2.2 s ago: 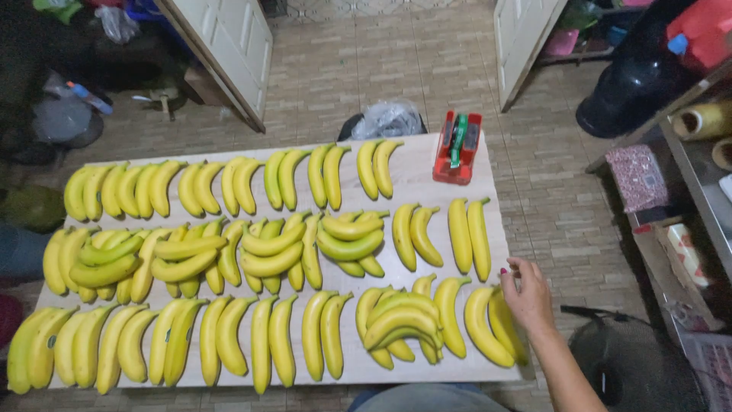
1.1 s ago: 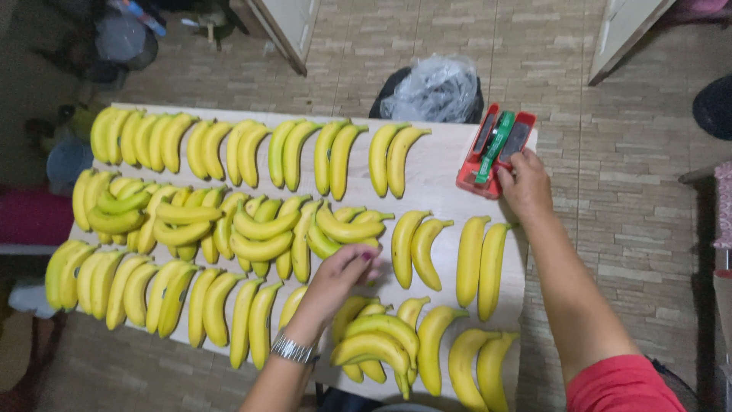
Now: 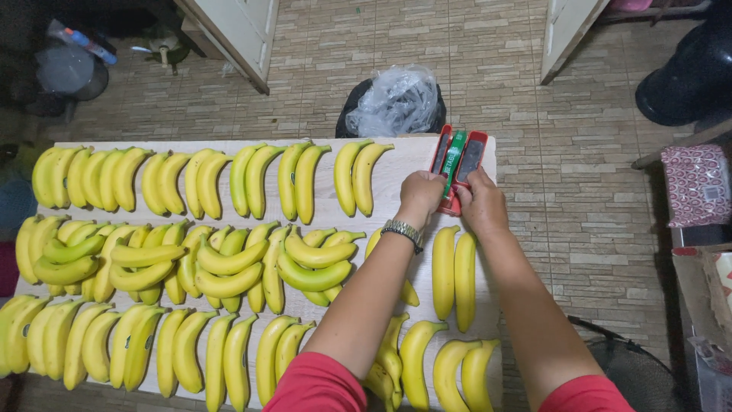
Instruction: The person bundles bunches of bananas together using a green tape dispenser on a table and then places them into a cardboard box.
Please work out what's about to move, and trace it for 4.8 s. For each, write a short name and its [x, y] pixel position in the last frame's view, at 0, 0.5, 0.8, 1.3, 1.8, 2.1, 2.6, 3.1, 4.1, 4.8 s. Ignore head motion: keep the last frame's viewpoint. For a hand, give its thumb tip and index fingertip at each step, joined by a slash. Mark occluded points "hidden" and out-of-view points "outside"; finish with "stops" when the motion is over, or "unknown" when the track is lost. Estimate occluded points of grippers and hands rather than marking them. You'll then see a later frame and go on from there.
red tape dispenser: [459, 166] [454, 170] [444, 175] stops
bunch of bananas: [384, 368] [384, 368] [384, 368] [362, 374] [365, 375] [366, 378] [362, 376] [384, 323] [440, 252] [424, 236]
strip of green printed tape: [450, 172] [440, 202] [440, 202] [439, 202] [430, 209] [431, 212] [435, 211] [444, 200] [436, 202] [434, 213]
left hand: [445, 183]/[444, 185] [438, 224]/[439, 223] [442, 214]/[444, 217] [439, 222]/[439, 214] [424, 236]/[427, 236] [425, 247]/[424, 237] [430, 237]/[432, 229] [441, 221]/[441, 217] [431, 230]/[433, 220] [428, 251]/[428, 238]
right hand: [457, 189]/[464, 187] [458, 188]/[464, 185] [475, 202]/[495, 173] [367, 393]/[362, 340] [366, 374]/[363, 347] [357, 379]/[360, 353] [368, 379]/[364, 359] [392, 355]/[399, 303] [418, 265]/[431, 234] [405, 263]/[401, 225]

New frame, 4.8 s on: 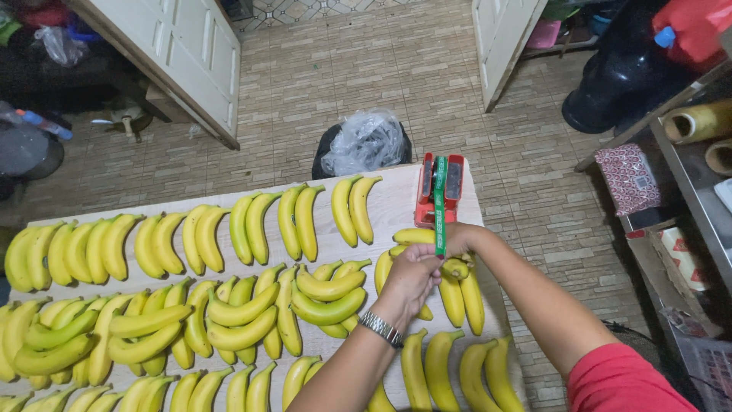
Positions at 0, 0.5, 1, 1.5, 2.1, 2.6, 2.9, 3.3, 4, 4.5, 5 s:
bunch of bananas: [432, 251] [437, 254] [437, 259] [434, 261] [431, 258] [436, 259] [437, 259] [436, 260] [436, 260] [434, 258] [430, 267]
strip of green printed tape: [440, 227] [434, 247] [433, 257] [431, 257] [432, 254] [433, 260] [435, 260] [434, 260] [434, 260] [435, 254] [429, 255]
left hand: [442, 261]/[439, 251] [435, 285]/[432, 276] [433, 293]/[431, 284] [432, 293]/[428, 284] [432, 293]/[428, 282] [429, 296]/[426, 286] [430, 297]/[428, 285] [430, 299]/[427, 287] [423, 295]/[413, 287] [410, 282]/[403, 285] [423, 267]/[415, 257]
right hand: [424, 276]/[409, 244] [435, 274]/[406, 236] [437, 273]/[424, 268] [439, 274]/[430, 272] [439, 271]/[429, 270] [442, 269]/[429, 273] [444, 268]/[427, 274] [443, 269]/[428, 272] [445, 270]/[421, 273] [446, 267]/[419, 274] [437, 283]/[416, 273]

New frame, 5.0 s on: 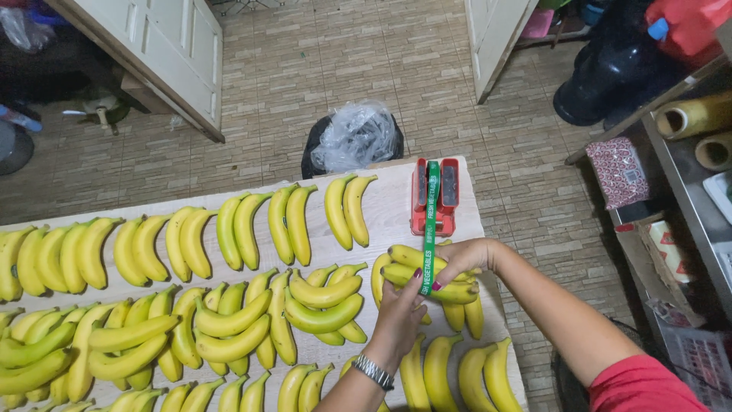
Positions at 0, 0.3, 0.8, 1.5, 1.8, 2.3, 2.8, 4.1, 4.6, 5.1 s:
bunch of bananas: [428, 272] [421, 275] [420, 269] [423, 265] [425, 268] [422, 266] [417, 274] [414, 271] [405, 297] [358, 360]
strip of green printed tape: [428, 261] [425, 258] [424, 255] [426, 250] [423, 250] [419, 244] [417, 255] [418, 251] [413, 264] [361, 351]
left hand: [422, 274]/[412, 262] [416, 252]/[426, 254] [414, 251]/[425, 246] [419, 244]/[427, 250] [416, 247]/[426, 249] [413, 246]/[416, 246] [411, 260]/[407, 256] [412, 252]/[402, 249] [384, 289]/[400, 263] [337, 351]/[360, 318]
right hand: [436, 289]/[413, 277] [430, 290]/[424, 252] [429, 284]/[435, 263] [435, 289]/[443, 244] [453, 250]/[448, 238] [432, 240]/[439, 239] [439, 225]/[432, 227] [419, 226]/[418, 222] [438, 247]/[428, 248] [370, 345]/[366, 333]

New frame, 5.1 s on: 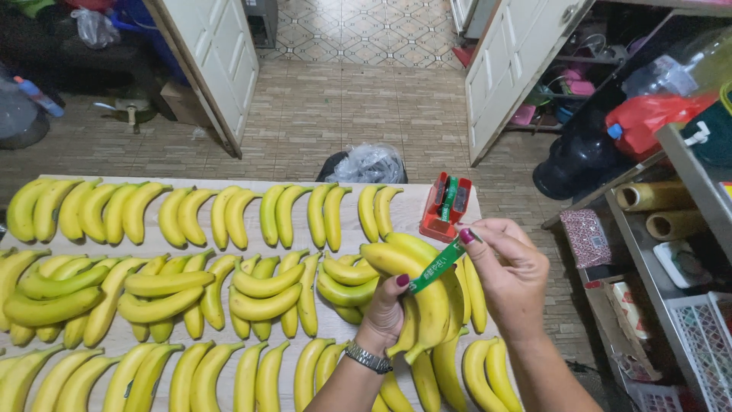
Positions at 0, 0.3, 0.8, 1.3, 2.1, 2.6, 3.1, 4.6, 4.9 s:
bunch of bananas: [421, 288] [398, 291] [376, 304] [367, 304] [394, 316] [412, 326] [410, 324] [383, 340] [373, 341]
strip of green printed tape: [438, 264] [403, 289] [396, 293] [383, 298] [404, 314] [419, 323] [415, 322] [391, 334] [386, 336]
left hand: [408, 276]/[423, 259] [387, 273]/[403, 256] [350, 288]/[379, 258] [343, 298]/[371, 260] [384, 282]/[402, 276] [389, 334]/[396, 318] [394, 334]/[402, 317] [370, 334]/[360, 332] [361, 347]/[359, 327]
right hand: [463, 239]/[462, 229] [428, 287]/[425, 277] [427, 258]/[422, 249] [396, 258]/[387, 249] [405, 328]/[394, 286] [420, 342]/[411, 296] [417, 336]/[409, 300] [390, 345]/[381, 328] [379, 356]/[387, 304]

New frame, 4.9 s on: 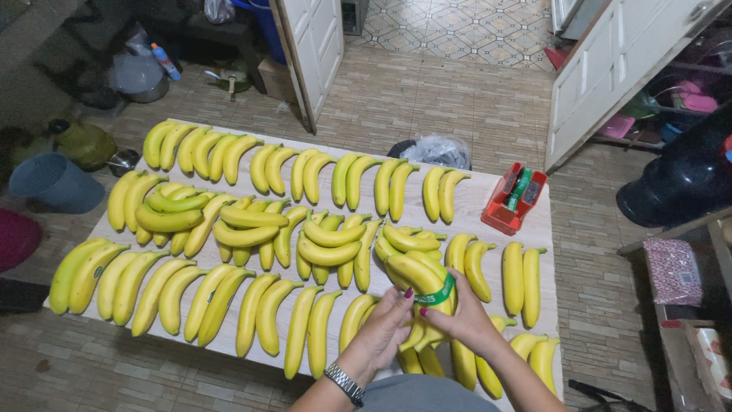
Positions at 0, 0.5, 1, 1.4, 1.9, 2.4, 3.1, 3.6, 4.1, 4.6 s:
bunch of bananas: [423, 295] [355, 315] [289, 351] [264, 368] outside [316, 371] [343, 350] [362, 338] [380, 340] [387, 341]
strip of green printed tape: [436, 294] [352, 311] [286, 350] [284, 365] outside [322, 378] [339, 348] [357, 336] [374, 337] [383, 344]
left hand: [413, 293]/[411, 282] [325, 294]/[378, 290] [265, 333]/[306, 311] [210, 387]/[258, 330] outside/[282, 356] [286, 353]/[312, 315] [310, 321]/[355, 293] [336, 314]/[369, 294] [354, 313]/[386, 298] [355, 320]/[386, 295]
right hand: [426, 310]/[440, 269] [400, 326]/[397, 277] [323, 378]/[298, 343] [296, 391]/[278, 313] [296, 393]/[278, 394] [333, 350]/[331, 351] [359, 359]/[353, 344] [382, 346]/[376, 330] [401, 340]/[396, 327] [433, 313]/[431, 311]

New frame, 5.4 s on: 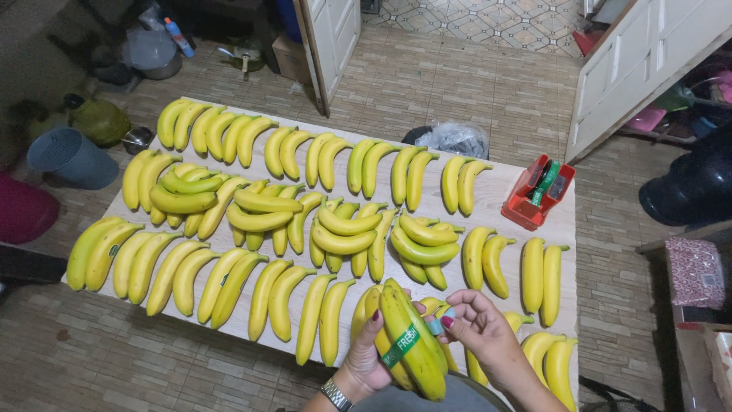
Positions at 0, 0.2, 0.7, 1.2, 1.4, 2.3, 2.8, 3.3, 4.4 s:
bunch of bananas: [406, 340] [406, 342] [414, 346] [413, 345] [414, 344] [419, 330] [409, 322] [434, 319] [437, 313]
strip of green printed tape: [403, 343] [404, 352] [414, 359] [418, 357] [419, 356] [404, 315] [395, 312] [418, 306] [435, 306]
left hand: [382, 315]/[409, 298] [382, 324]/[407, 297] [392, 327]/[411, 298] [398, 324]/[418, 300] [400, 324]/[428, 310] [400, 297]/[426, 300] [391, 297]/[412, 290] [414, 288]/[435, 290] [429, 287]/[450, 289]
right hand: [449, 319]/[449, 302] [457, 312]/[465, 295] [461, 318]/[483, 308] [447, 337]/[468, 340] [440, 340]/[464, 343] [521, 282]/[516, 279] [587, 298]/[587, 303] [558, 281]/[568, 275] [479, 294]/[468, 285]

